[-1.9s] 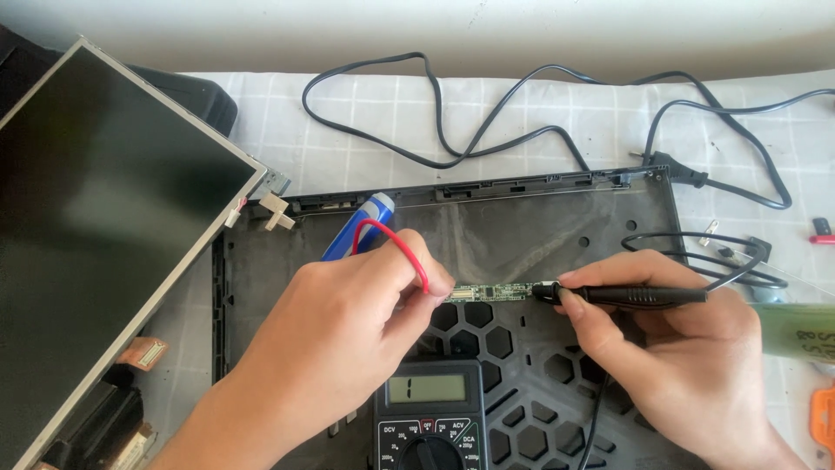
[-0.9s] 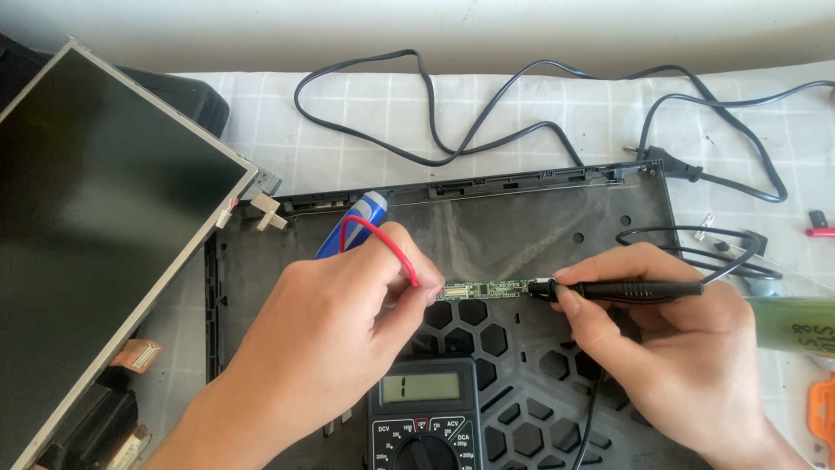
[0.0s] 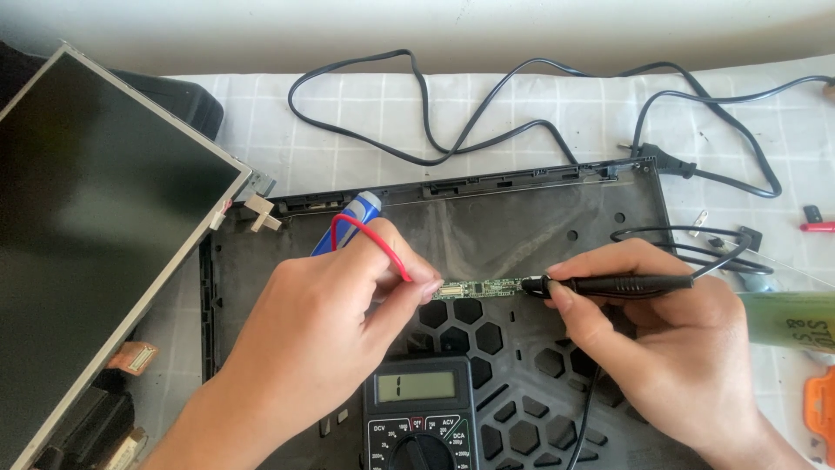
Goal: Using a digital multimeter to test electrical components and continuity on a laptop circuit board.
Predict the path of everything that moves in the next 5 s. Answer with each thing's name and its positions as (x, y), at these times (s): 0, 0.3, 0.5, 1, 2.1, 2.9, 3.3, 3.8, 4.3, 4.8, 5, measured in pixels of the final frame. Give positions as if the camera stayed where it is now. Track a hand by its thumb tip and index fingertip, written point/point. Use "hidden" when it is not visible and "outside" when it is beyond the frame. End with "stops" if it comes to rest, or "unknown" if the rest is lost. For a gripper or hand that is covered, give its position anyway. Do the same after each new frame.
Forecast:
red multimeter test lead: (372, 231) (371, 231) (372, 231) (373, 230) (373, 232) (372, 230) (372, 229) (373, 229) (379, 235) (394, 232) (394, 230)
black multimeter probe: (609, 285) (609, 285) (611, 285) (600, 291) (591, 292) (590, 291) (618, 282) (608, 286) stops
left hand: (425, 287)/(406, 287) (425, 285)/(406, 286) (424, 285)/(411, 286) (426, 287)/(414, 285) (425, 287)/(416, 286) (427, 282)/(405, 282) (426, 281)/(409, 284) (426, 282)/(410, 283) (446, 289)/(420, 289) (463, 285)/(429, 280) (467, 286)/(429, 280)
right hand: (562, 292)/(555, 284) (562, 294)/(554, 282) (563, 294)/(556, 282) (555, 302)/(548, 288) (547, 303)/(541, 286) (548, 303)/(542, 283) (572, 291)/(565, 282) (563, 295)/(556, 281) stops

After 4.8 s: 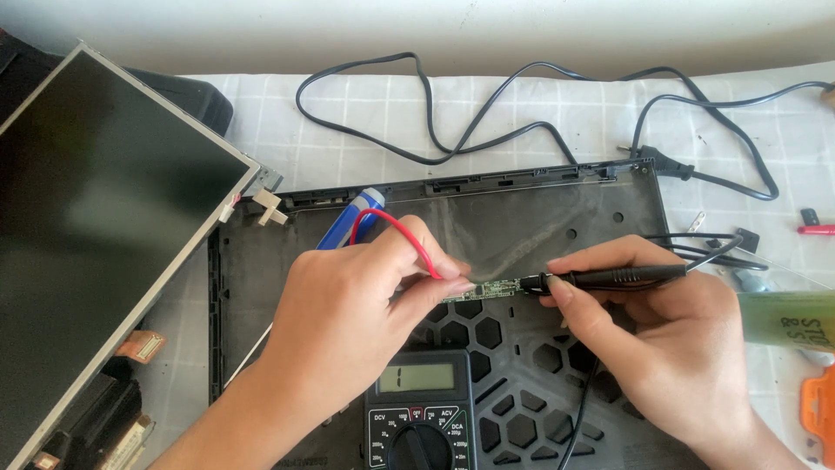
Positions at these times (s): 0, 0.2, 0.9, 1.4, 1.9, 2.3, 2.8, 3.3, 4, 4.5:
left hand: (463, 279)/(430, 273) (466, 279)/(430, 273) (465, 283)/(432, 277) (462, 289)/(432, 290) (454, 292)/(426, 297) (449, 291)/(430, 297) (449, 284)/(434, 287) stops

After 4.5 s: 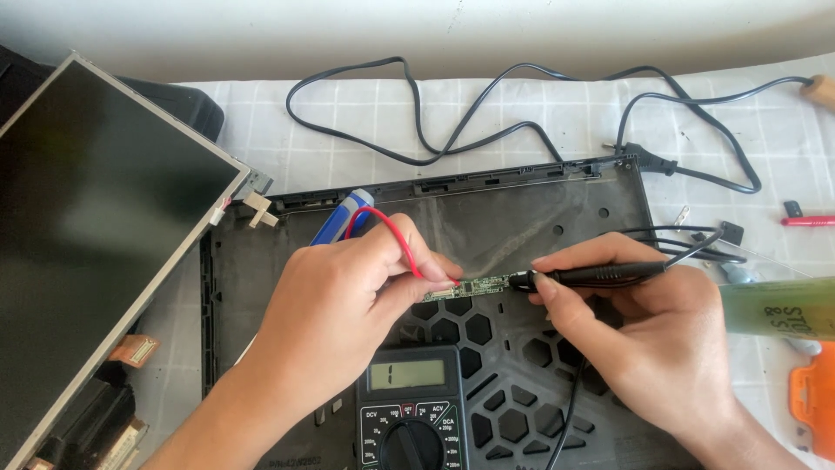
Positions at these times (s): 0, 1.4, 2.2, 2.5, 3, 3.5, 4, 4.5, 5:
red multimeter test lead: (389, 223) (407, 188) (478, 225) (495, 248) (494, 249) (533, 210) (568, 200) (565, 234) (563, 227)
black multimeter probe: (588, 274) (612, 295) (514, 297) (328, 256) (292, 205) (346, 228) (255, 174) (412, 228) (410, 225)
left hand: (441, 279)/(426, 280) (446, 270)/(452, 235) (506, 394)/(503, 303) (341, 282)/(403, 217) (378, 248)/(388, 212) (362, 241)/(409, 260) (379, 191)/(380, 169) (450, 268)/(435, 247) (445, 262)/(443, 240)
right hand: (546, 284)/(538, 276) (567, 304)/(555, 303) (499, 336)/(464, 326) (602, 349)/(548, 329) (614, 246)/(590, 238) (548, 264)/(574, 249) (578, 243)/(605, 242) (560, 252)/(591, 248) (561, 280)/(593, 276)

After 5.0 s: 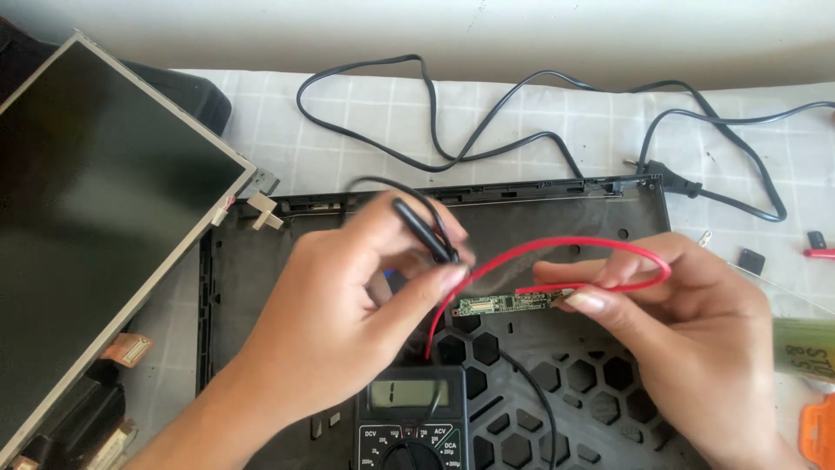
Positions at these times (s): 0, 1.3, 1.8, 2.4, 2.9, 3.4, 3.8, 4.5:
red multimeter test lead: (581, 242) (574, 206) (574, 208) (577, 205) stops
right hand: (575, 295)/(609, 294) (574, 277)/(592, 268) (571, 281)/(594, 264) (578, 279)/(608, 259) stops

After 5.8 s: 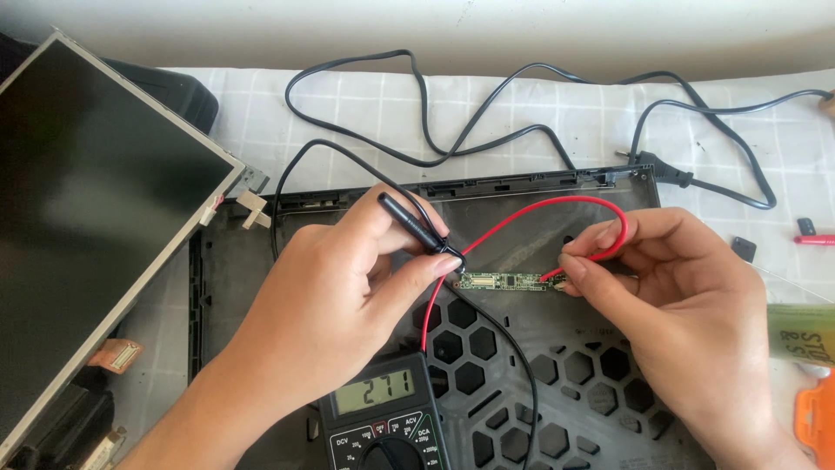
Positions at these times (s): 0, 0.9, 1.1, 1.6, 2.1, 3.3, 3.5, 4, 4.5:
red multimeter test lead: (573, 198) (572, 196) (571, 193) (568, 192) (573, 217) (580, 213) (577, 215) (566, 239) (551, 257)
black multimeter probe: (412, 225) (411, 223) (411, 224) (410, 226) (413, 226) (453, 275) (462, 292) (430, 238) (417, 225)
left hand: (444, 263)/(437, 238) (443, 265)/(437, 237) (443, 265)/(436, 239) (441, 268)/(435, 239) (445, 267)/(435, 238) (469, 309)/(465, 270) (480, 320)/(472, 277) (456, 275)/(447, 252) (441, 258)/(430, 239)
right hand: (574, 268)/(599, 252) (575, 263)/(599, 248) (575, 264)/(596, 245) (571, 268)/(582, 242) (575, 275)/(607, 279) (561, 302)/(614, 279) (549, 304)/(557, 292) (554, 303)/(551, 293) (552, 309)/(574, 327)

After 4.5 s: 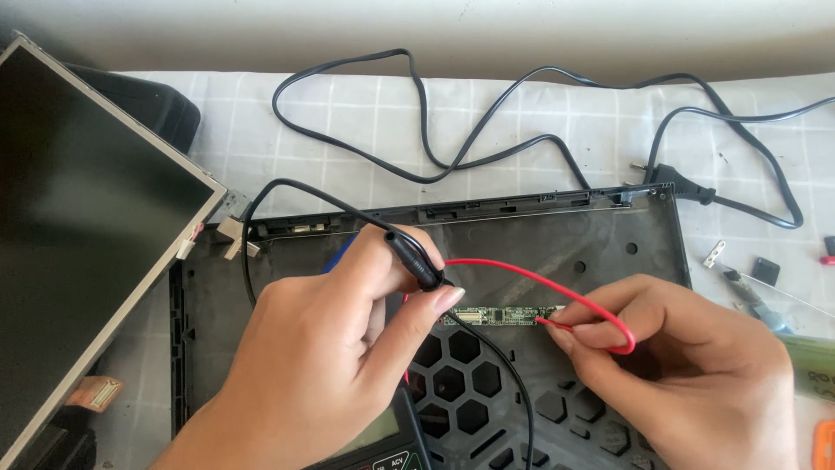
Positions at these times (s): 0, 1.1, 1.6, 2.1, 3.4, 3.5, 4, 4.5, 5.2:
red multimeter test lead: (561, 287) (568, 290) (565, 294) (571, 296) (566, 300) (566, 304) (568, 296) stops
black multimeter probe: (415, 260) (424, 272) (432, 277) (445, 294) (443, 288) (444, 289) (435, 295) (449, 308) (446, 324)
left hand: (441, 298)/(429, 274) (448, 305)/(438, 284) (454, 308)/(436, 293) (464, 323)/(450, 301) (466, 327)/(446, 293) (467, 328)/(443, 298) (457, 322)/(445, 320) (466, 333)/(453, 315) (465, 349)/(457, 323)
right hand: (561, 343)/(586, 367) (560, 345)/(576, 374) (557, 343)/(572, 373) (552, 338)/(566, 367) (558, 339)/(586, 371) stops

